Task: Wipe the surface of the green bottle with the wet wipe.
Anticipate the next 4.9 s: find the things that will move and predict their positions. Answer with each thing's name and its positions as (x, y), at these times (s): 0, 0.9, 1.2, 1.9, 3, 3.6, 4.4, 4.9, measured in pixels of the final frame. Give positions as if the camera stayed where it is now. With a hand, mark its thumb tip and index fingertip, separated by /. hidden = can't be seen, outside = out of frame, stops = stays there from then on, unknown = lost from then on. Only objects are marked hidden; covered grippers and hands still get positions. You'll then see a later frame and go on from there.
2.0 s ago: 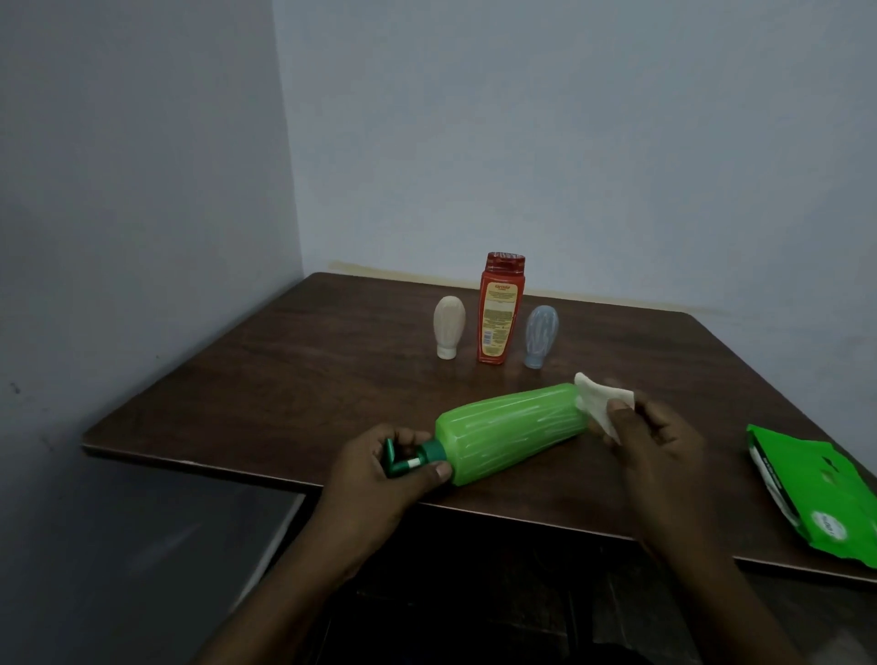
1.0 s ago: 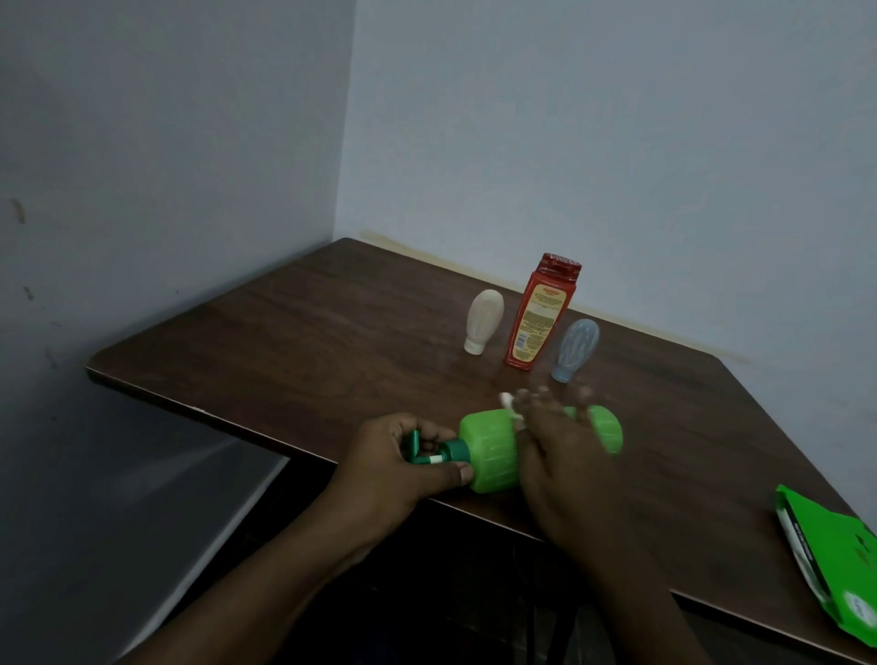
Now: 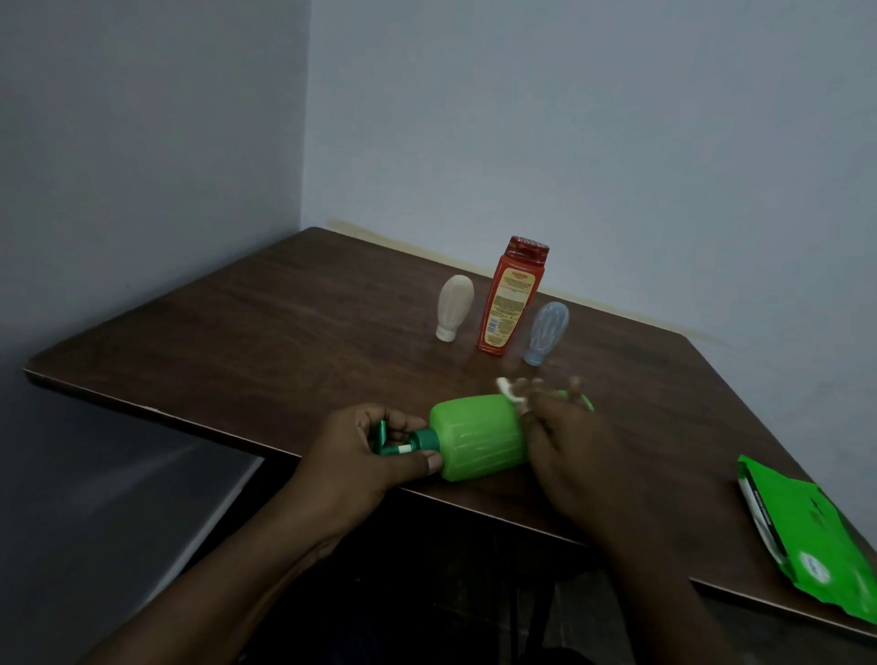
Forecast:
white wet wipe: (513, 394) (458, 447) (447, 422) (462, 439) (518, 419) (472, 454) (539, 436) (567, 427)
left hand: (437, 467)/(424, 435) (435, 467)/(423, 435) (437, 471)/(420, 437) (436, 461)/(423, 427) (436, 450)/(421, 425) (432, 452)/(419, 430) (432, 456)/(418, 429) (434, 464)/(421, 431)
right hand: (526, 407)/(508, 383) (469, 513)/(454, 457) (459, 475)/(443, 421) (484, 502)/(451, 451) (534, 465)/(517, 412) (487, 504)/(468, 465) (557, 465)/(551, 425) (579, 438)/(571, 410)

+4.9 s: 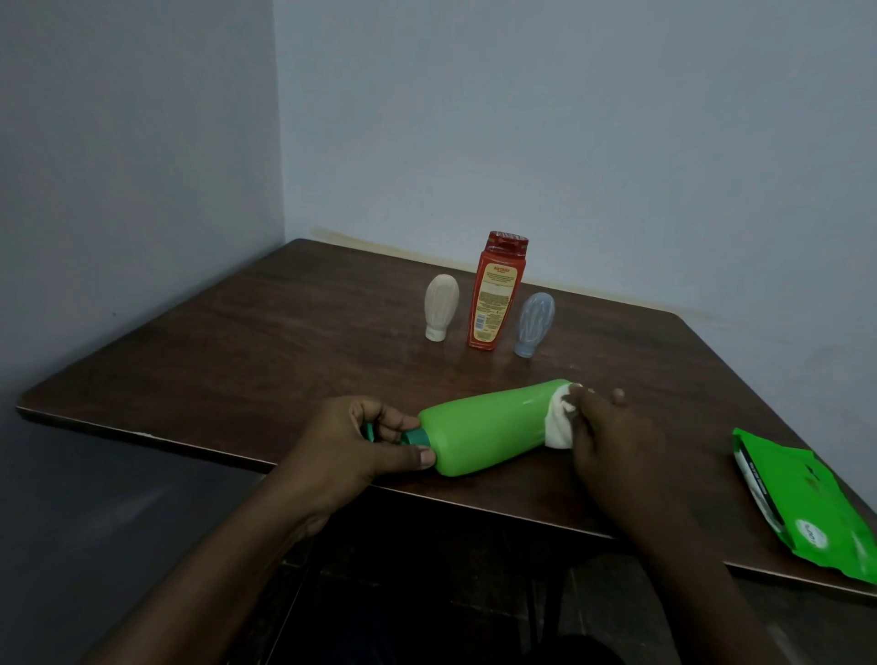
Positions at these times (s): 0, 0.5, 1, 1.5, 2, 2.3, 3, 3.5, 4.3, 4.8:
white wet wipe: (559, 415) (545, 413) (540, 408) (500, 410) (602, 383) (503, 386) (528, 408) (536, 413) (504, 427) (530, 413)
left hand: (428, 464)/(413, 432) (431, 471)/(415, 438) (430, 472)/(416, 438) (429, 474)/(414, 437) (429, 466)/(413, 429) (422, 455)/(410, 427) (428, 444)/(418, 429) (426, 448)/(417, 433) stops
right hand: (571, 425)/(561, 398) (558, 419)/(548, 393) (541, 420)/(529, 392) (517, 417)/(501, 395) (615, 363)/(616, 380) (517, 396)/(505, 391) (545, 465)/(532, 415) (537, 433)/(535, 422) (511, 449)/(499, 433) (530, 442)/(520, 426)

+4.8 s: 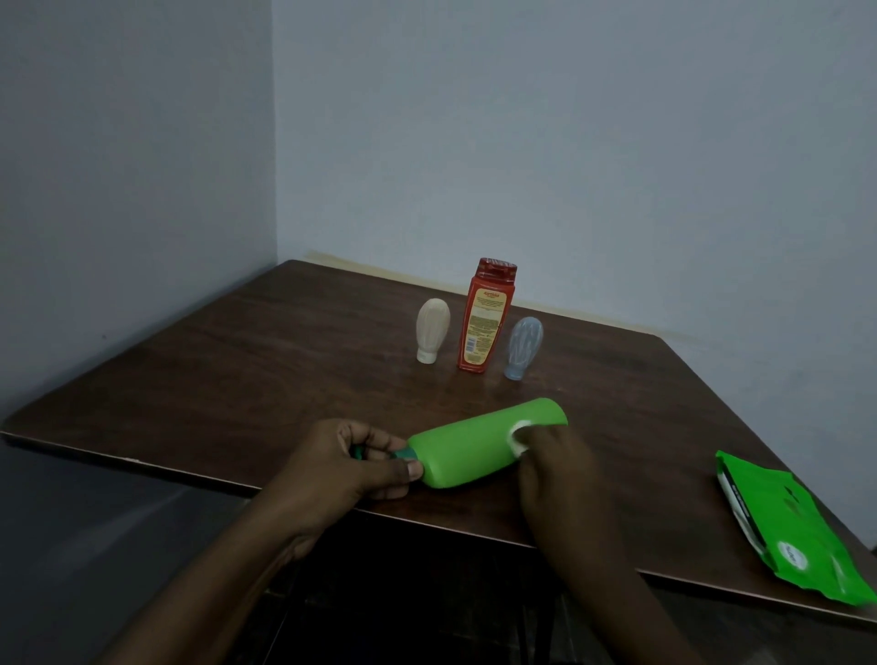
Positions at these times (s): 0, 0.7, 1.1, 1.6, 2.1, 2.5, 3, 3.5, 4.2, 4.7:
green pump bottle: (482, 444) (475, 445) (473, 447) (487, 445) (486, 452) (501, 439) (468, 454) (489, 445) (491, 455) (510, 460)
white wet wipe: (518, 436) (481, 443) (475, 431) (541, 395) (527, 398) (410, 435) (466, 410) (440, 467) (524, 409) (419, 450)
left hand: (417, 478)/(403, 457) (415, 487)/(403, 455) (416, 490)/(402, 458) (421, 488)/(405, 456) (426, 498)/(410, 463) (418, 498)/(407, 471) (425, 493)/(407, 459) (421, 494)/(409, 460) (429, 499)/(413, 467) (415, 514)/(401, 484)
right hand: (519, 465)/(508, 450) (504, 470)/(485, 440) (497, 444)/(483, 417) (549, 402)/(540, 398) (537, 402)/(527, 403) (437, 472)/(407, 426) (477, 431)/(456, 409) (457, 529)/(435, 476) (535, 412)/(526, 422) (435, 470)/(416, 432)

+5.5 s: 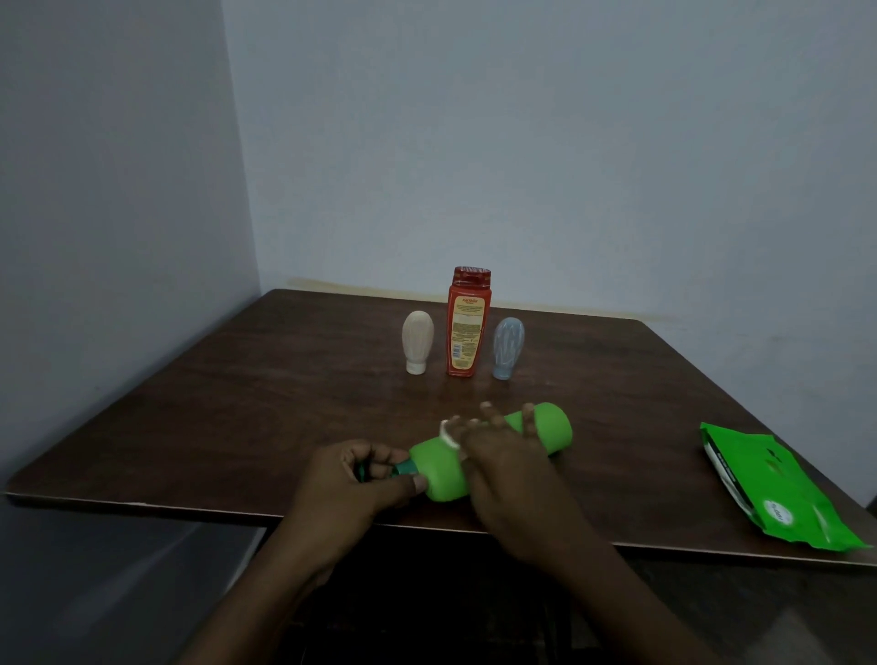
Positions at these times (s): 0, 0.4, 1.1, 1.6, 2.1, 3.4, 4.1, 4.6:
green pump bottle: (473, 451) (475, 454) (483, 446) (478, 464) (507, 419) (522, 392) (486, 427) (481, 433)
white wet wipe: (449, 433) (483, 441) (444, 452) (490, 426) (553, 401) (661, 365) (575, 419) (586, 419)
left hand: (420, 488)/(408, 468) (414, 484)/(406, 475) (414, 488)/(408, 477) (417, 505)/(402, 481) (500, 359)/(450, 250) (510, 324)/(502, 317) (507, 350)/(539, 355) (496, 361)/(515, 351)
right hand: (470, 450)/(446, 417) (506, 486)/(490, 426) (484, 516)/(453, 456) (518, 448)/(488, 412) (570, 408)/(553, 381) (681, 386)/(678, 331) (630, 480)/(573, 412) (631, 475)/(585, 416)

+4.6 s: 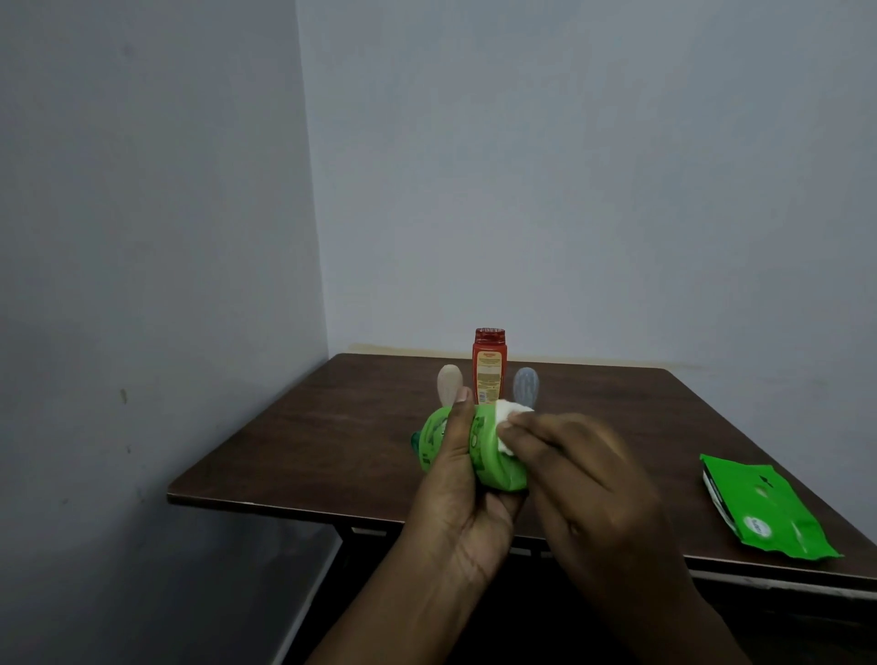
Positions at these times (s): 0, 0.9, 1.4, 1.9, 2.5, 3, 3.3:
green pump bottle: (471, 444) (451, 423) (450, 418) (456, 412) (444, 412) (448, 394) (479, 406)
white wet wipe: (511, 421) (523, 416) (512, 412) (528, 398) (527, 423) (491, 467) (530, 442)
left hand: (475, 395)/(497, 391) (466, 373)/(479, 385) (459, 368)/(474, 382) (471, 370)/(480, 375) (482, 393)/(441, 391) (495, 407)/(446, 390) (515, 438)/(470, 393)
right hand: (532, 450)/(514, 421) (543, 441)/(528, 414) (535, 435)/(517, 411) (550, 430)/(535, 402) (548, 457)/(529, 430) (510, 483)/(491, 459) (544, 441)/(530, 427)

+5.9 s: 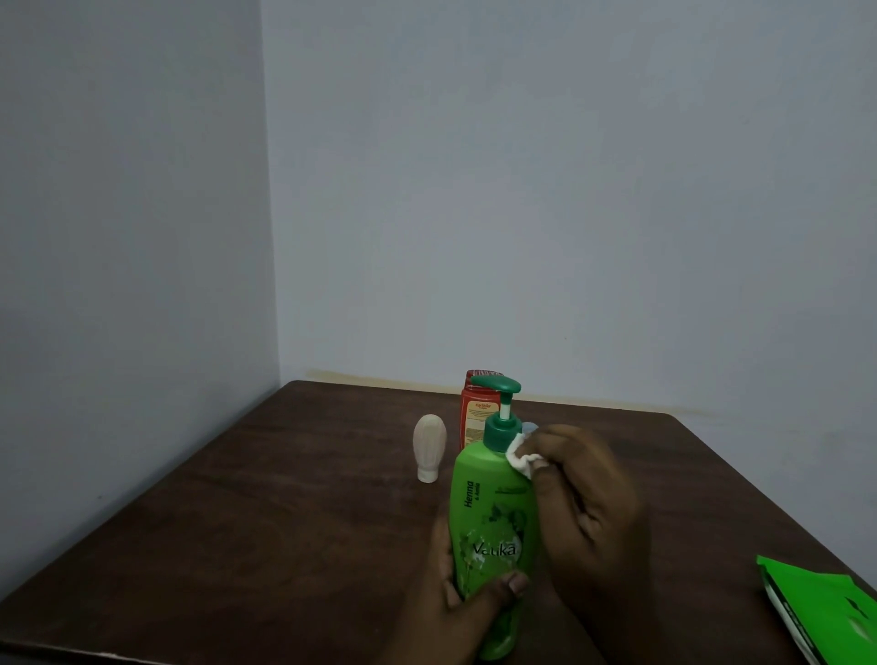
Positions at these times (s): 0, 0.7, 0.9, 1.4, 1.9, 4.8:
green pump bottle: (492, 535) (496, 538) (498, 539) (503, 537) (505, 552) (506, 533)
white wet wipe: (523, 457) (539, 449) (537, 452) (558, 475) (614, 498) (533, 458)
left hand: (530, 593)/(478, 496) (526, 593)/(482, 499) (531, 595)/(485, 497) (549, 602)/(481, 494) (460, 440)/(518, 450) (542, 509)/(530, 474)
right hand: (540, 456)/(518, 457) (544, 446)/(526, 449) (546, 452)/(527, 454) (581, 466)/(564, 461) (632, 493)/(608, 477) (545, 492)/(530, 457)

